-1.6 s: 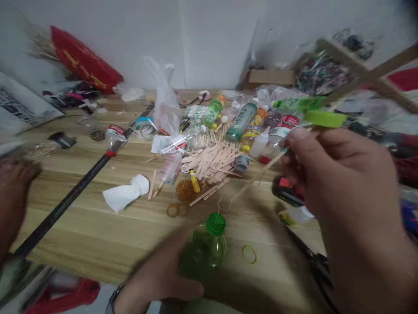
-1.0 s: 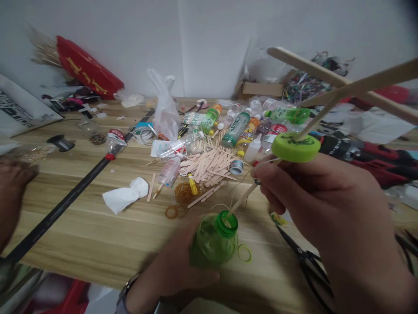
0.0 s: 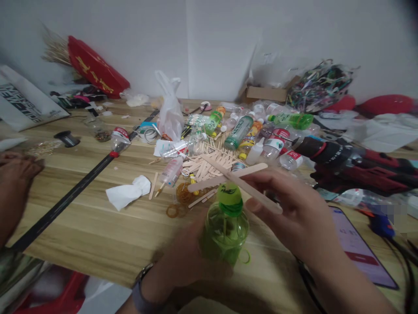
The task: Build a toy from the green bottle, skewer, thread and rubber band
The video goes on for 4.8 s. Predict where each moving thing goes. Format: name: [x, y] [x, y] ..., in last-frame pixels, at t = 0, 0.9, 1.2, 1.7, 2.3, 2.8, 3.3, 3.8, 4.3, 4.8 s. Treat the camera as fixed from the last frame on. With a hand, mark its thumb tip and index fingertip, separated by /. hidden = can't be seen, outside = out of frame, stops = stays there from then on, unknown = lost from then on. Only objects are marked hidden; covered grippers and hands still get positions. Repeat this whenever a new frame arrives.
green plastic bottle: [223, 232] [232, 238] [234, 238] [234, 239] [239, 221] [239, 213] [235, 214] [219, 211] [206, 199] [198, 186]
stick propeller on skewer with green cap: [229, 189] [252, 180] [254, 179] [252, 182] [266, 172] [271, 173] [264, 170] [243, 166] [223, 154] [206, 143]
thin thread: hidden hidden hidden hidden hidden hidden hidden [251, 183] [240, 198] [227, 221]
right hand: [236, 195]/[235, 187] [244, 162]/[238, 169] [246, 159]/[240, 168] [244, 160]/[237, 171] [243, 171]/[246, 161] [245, 171]/[248, 160] [268, 171]/[250, 170] [256, 190]/[238, 204] [235, 241]/[227, 230] [258, 260]/[242, 244]

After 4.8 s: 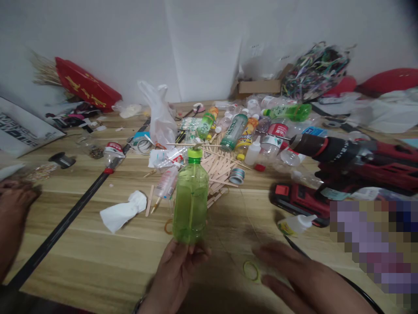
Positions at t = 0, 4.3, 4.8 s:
green plastic bottle: [191, 201] [255, 269] [255, 274]
stick propeller on skewer with green cap: [195, 153] [294, 207] [295, 211]
right hand: [266, 280]/[246, 261] [318, 275]/[261, 202] [314, 213]/[266, 206]

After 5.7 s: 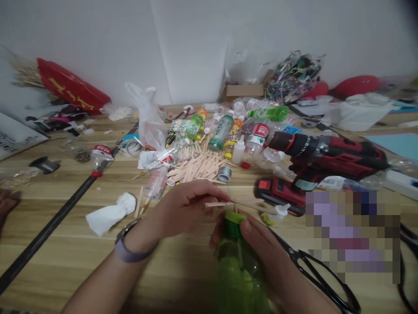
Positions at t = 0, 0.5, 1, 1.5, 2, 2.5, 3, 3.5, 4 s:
green plastic bottle: [240, 275] [240, 274] [240, 274] [242, 269] [245, 275] [246, 286] [247, 285] [248, 281] [246, 280]
stick propeller on skewer with green cap: [235, 214] [234, 214] [234, 215] [230, 205] [230, 208] [224, 212] [227, 211] stops
left hand: [215, 200]/[228, 203] [214, 202]/[219, 205] [216, 205]/[212, 207] [221, 197]/[212, 199] [213, 204]/[211, 203] [209, 202]/[206, 201] [224, 216]/[218, 215] [210, 200]/[202, 202] [222, 253]/[197, 212]
right hand: [238, 217]/[219, 222] [236, 217]/[219, 225] [237, 220]/[220, 224] [233, 207]/[219, 204] [231, 201]/[217, 210] [222, 206]/[220, 221] [225, 205]/[219, 214] [226, 204]/[224, 214] [229, 205]/[225, 210]

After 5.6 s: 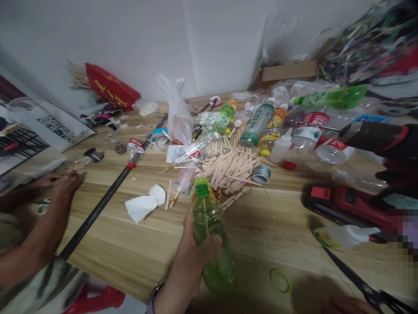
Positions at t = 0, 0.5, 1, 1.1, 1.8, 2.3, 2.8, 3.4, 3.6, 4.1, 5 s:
green plastic bottle: [213, 240] [181, 223] [196, 240] [211, 254] [251, 295] [256, 292] [257, 291] [259, 293] [262, 298] [261, 288] [259, 286]
stick propeller on skewer with green cap: [201, 179] [165, 172] [182, 179] [197, 184] [255, 204] [263, 202] [266, 203] [267, 203] [270, 204] [267, 202] [261, 200]
thin thread: hidden hidden [235, 265] hidden hidden hidden hidden outside outside hidden hidden
left hand: [220, 232]/[207, 209] [183, 210]/[171, 194] [199, 229]/[193, 209] [213, 242]/[209, 218] [270, 301]/[261, 238] [273, 289]/[267, 247] [272, 283]/[266, 246] [271, 282]/[267, 245] [274, 288]/[268, 248] [258, 259]/[276, 259] [270, 281]/[265, 242]

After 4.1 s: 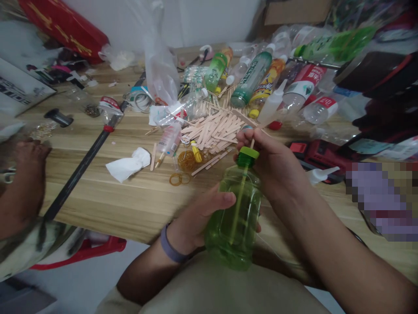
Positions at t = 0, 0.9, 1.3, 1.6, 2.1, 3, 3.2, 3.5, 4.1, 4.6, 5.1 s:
green plastic bottle: [235, 215] [233, 213] [240, 216] [236, 213] [226, 220] [226, 208] [235, 209] [262, 222] [359, 252] [301, 236] [311, 220]
stick propeller on skewer with green cap: [250, 150] [244, 147] [251, 148] [250, 148] [247, 146] [255, 145] [262, 144] [284, 145] outside [361, 213] [369, 195]
small glue bottle with yellow label: [319, 175] [319, 175] [319, 175] [319, 175] [319, 175] [319, 175] [319, 175] [319, 175] [311, 178] [283, 149] [277, 136]
left hand: [235, 195]/[250, 195] [243, 206]/[243, 183] [252, 206]/[253, 190] [252, 206]/[247, 176] [223, 190]/[252, 204] [226, 176]/[257, 209] [236, 181]/[260, 204] unknown
right hand: [249, 128]/[249, 134] [249, 144]/[239, 150] [258, 139]/[238, 148] [253, 141]/[245, 153] [254, 142]/[243, 146] [265, 147]/[255, 143] [268, 145]/[259, 142] [291, 147]/[276, 142] outside [378, 216]/[350, 210] [384, 193]/[367, 191]

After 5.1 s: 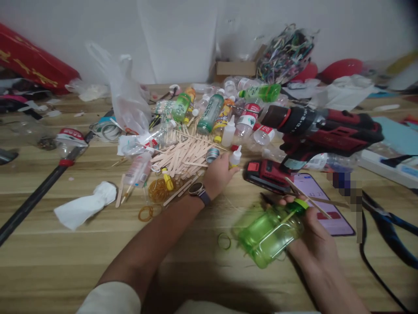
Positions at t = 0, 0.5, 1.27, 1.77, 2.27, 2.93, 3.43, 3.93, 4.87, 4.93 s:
green plastic bottle: [272, 234] [294, 226] [266, 226] [260, 214] [266, 225] [256, 230] [250, 243] [226, 230] [222, 226] [229, 221]
stick propeller on skewer with green cap: [302, 202] [338, 198] [293, 183] [281, 175] [284, 174] [278, 171] [269, 177] [248, 172] [242, 177] [248, 174]
left hand: [237, 166]/[232, 157] [234, 293]/[245, 268] [183, 193]/[198, 190] [224, 292]/[234, 259] [242, 268]/[251, 273] outside [213, 217]/[247, 235] [197, 211]/[236, 239] [203, 205]/[229, 230] [198, 208]/[223, 233]
right hand: [309, 199]/[301, 199] [352, 195]/[338, 192] [306, 183]/[295, 176] [288, 167]/[280, 171] [293, 176]/[281, 166] [284, 165]/[275, 170] [286, 173]/[267, 167] [257, 174]/[244, 166] [243, 169]/[238, 171] [246, 168]/[242, 170]

